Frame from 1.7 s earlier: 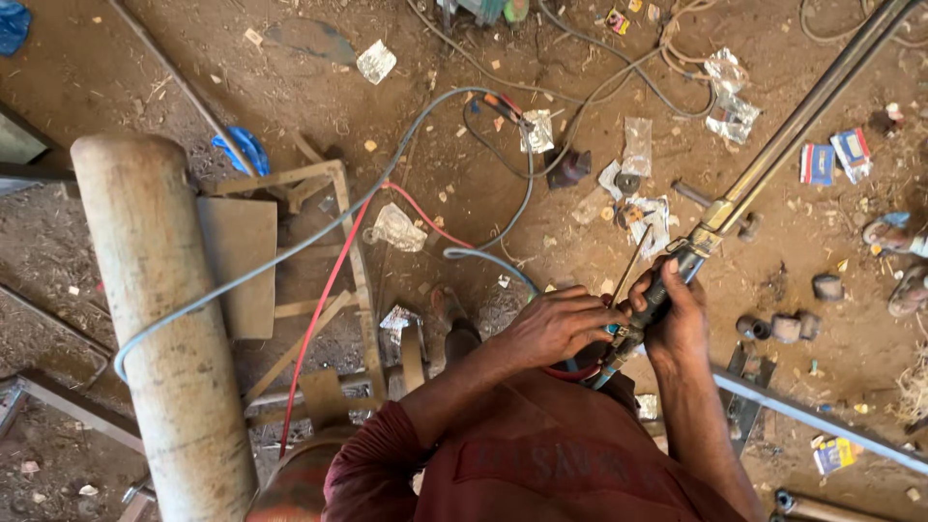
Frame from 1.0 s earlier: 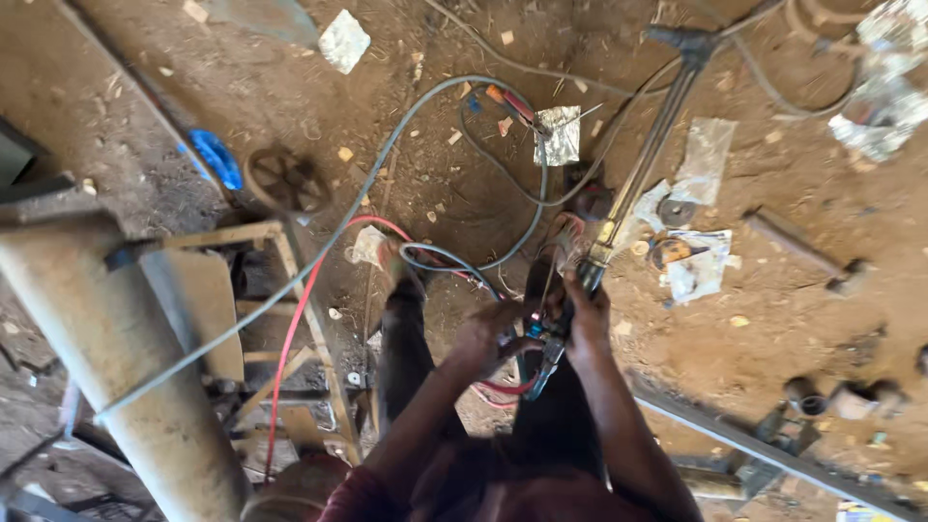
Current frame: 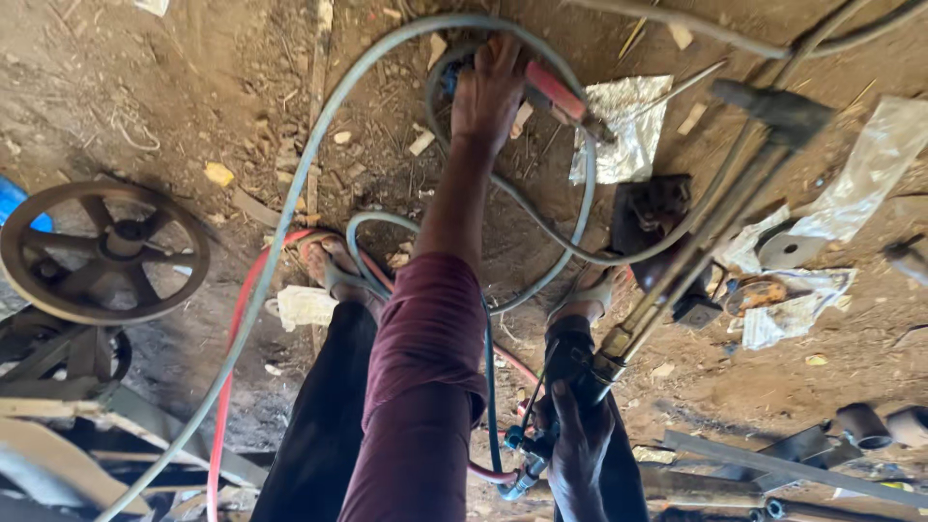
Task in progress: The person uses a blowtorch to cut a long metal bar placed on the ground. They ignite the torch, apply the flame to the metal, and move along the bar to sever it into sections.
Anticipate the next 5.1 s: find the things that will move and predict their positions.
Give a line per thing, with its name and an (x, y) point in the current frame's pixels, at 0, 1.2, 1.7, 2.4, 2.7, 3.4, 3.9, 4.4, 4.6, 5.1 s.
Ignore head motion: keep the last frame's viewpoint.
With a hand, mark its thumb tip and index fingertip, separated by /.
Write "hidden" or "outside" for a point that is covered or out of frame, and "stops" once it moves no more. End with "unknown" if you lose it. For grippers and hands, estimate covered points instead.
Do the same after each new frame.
brass gas cutting torch with hoses: (638, 322) (425, 148) (412, 141) (452, 160) (510, 194) (528, 219) (520, 216) stops
red-handled welding electrode holder: (551, 90) (330, 140) (344, 123) (337, 207) (427, 190) (515, 62) stops
left hand: (517, 66)/(541, 19) (325, 207)/(294, 175) (333, 180)/(306, 155) (332, 271)/(292, 244) (401, 238)/(378, 214) (484, 298)/(506, 303) (482, 327)/(496, 309) (482, 334)/(496, 311) (479, 336)/(490, 304) (474, 333)/(475, 292)
right hand: (558, 382)/(559, 383) (393, 199)/(418, 177) (379, 187)/(404, 157) (420, 211)/(436, 209) (474, 245)/(483, 237) (493, 271)/(501, 266) (490, 270)/(494, 263) (487, 277)/(492, 267) stops

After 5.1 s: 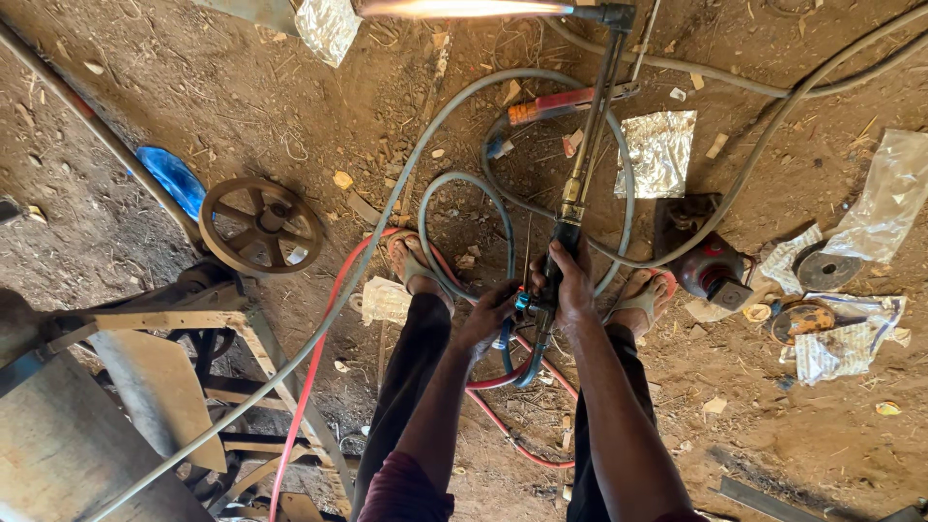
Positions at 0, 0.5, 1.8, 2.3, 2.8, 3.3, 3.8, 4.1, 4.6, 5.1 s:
brass gas cutting torch with hoses: (574, 190) (639, 310) outside outside outside outside outside outside outside outside
left hand: (532, 283)/(534, 258) (556, 450)/(565, 420) outside outside outside outside outside outside outside outside
right hand: (548, 225)/(552, 222) (602, 362)/(604, 357) outside outside outside outside outside outside outside outside

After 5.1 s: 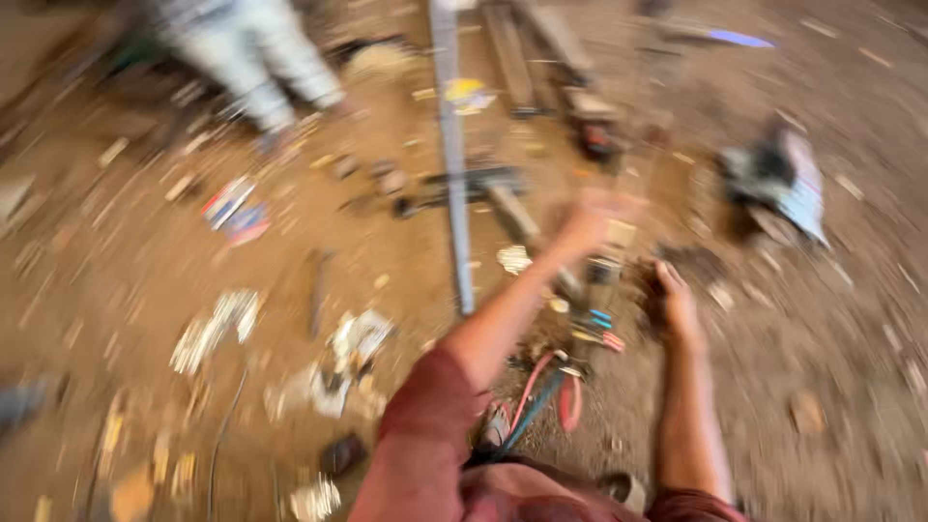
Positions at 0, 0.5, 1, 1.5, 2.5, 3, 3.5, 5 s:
brass gas cutting torch with hoses: (616, 232) (590, 192) (557, 220) (471, 224) outside outside outside outside
left hand: (640, 207)/(644, 204) (593, 198)/(577, 202) (494, 296)/(499, 300) (455, 331)/(454, 318) outside outside outside outside
right hand: (644, 261)/(633, 265) (528, 271)/(548, 262) (502, 297)/(511, 279) (455, 302)/(456, 283) outside outside outside outside

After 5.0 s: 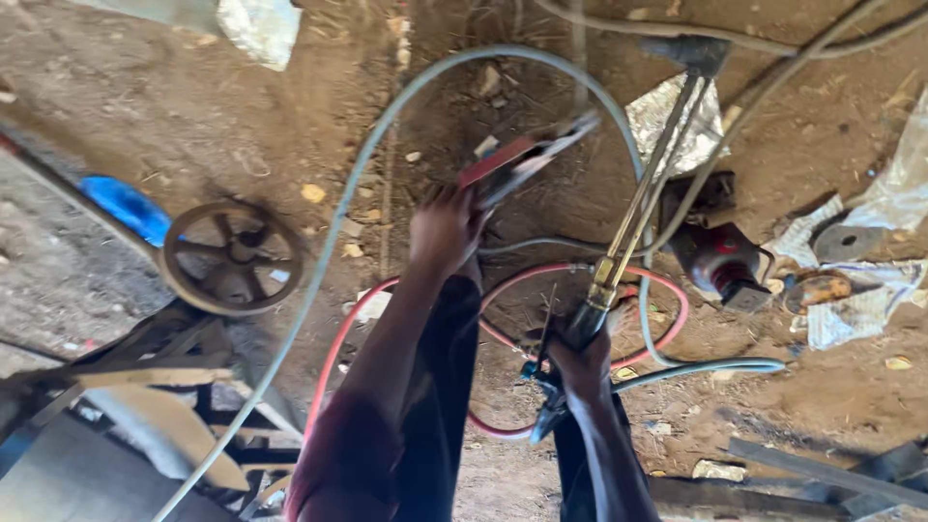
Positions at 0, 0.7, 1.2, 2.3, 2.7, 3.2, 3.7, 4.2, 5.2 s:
brass gas cutting torch with hoses: (609, 270) (484, 139) (499, 161) outside outside outside outside outside outside
red-handled welding electrode holder: (515, 164) (397, 144) (419, 170) (668, 45) stops
left hand: (495, 200)/(479, 173) (390, 194)/(365, 164) (409, 228)/(387, 198) outside outside outside outside outside outside
right hand: (540, 323)/(553, 278) (449, 217)/(465, 159) (457, 235)/(479, 179) outside outside outside outside outside outside

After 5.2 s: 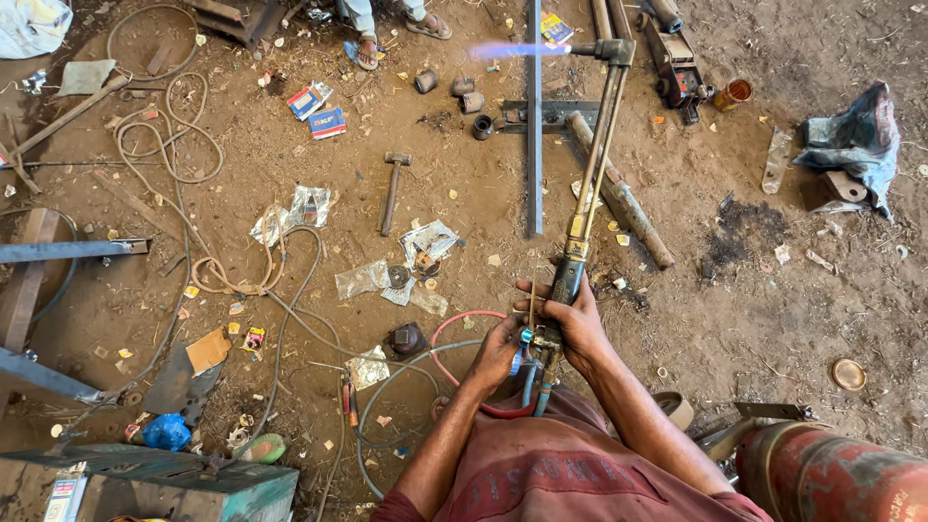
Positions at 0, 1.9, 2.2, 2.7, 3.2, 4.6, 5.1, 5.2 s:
brass gas cutting torch with hoses: (580, 228) hidden (795, 256) (761, 257) (778, 238) (559, 144) (553, 162) (553, 166)
left hand: (524, 326)/(532, 314) (457, 336)/(449, 335) (491, 293)/(481, 297) (510, 242)/(483, 243) (516, 211)/(510, 220) (559, 132)/(554, 141) (560, 158)/(549, 151) (556, 163)/(542, 162)

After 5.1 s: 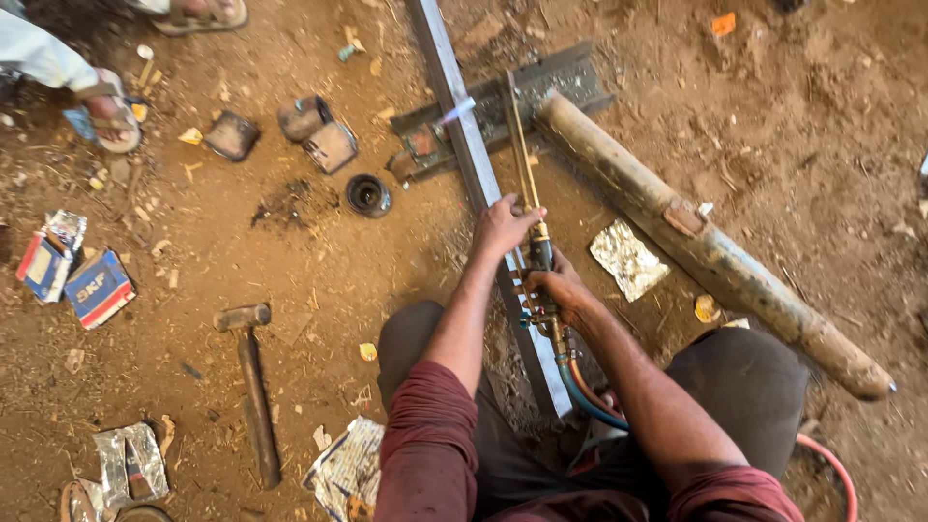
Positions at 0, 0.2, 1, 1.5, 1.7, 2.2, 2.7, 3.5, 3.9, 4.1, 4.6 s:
left hand: (548, 208)/(517, 190) (542, 217)/(511, 212) (537, 214)/(520, 211) (539, 214)/(517, 213) stops
right hand: (527, 283)/(529, 249) (524, 275)/(526, 248) (515, 252)/(520, 242) stops

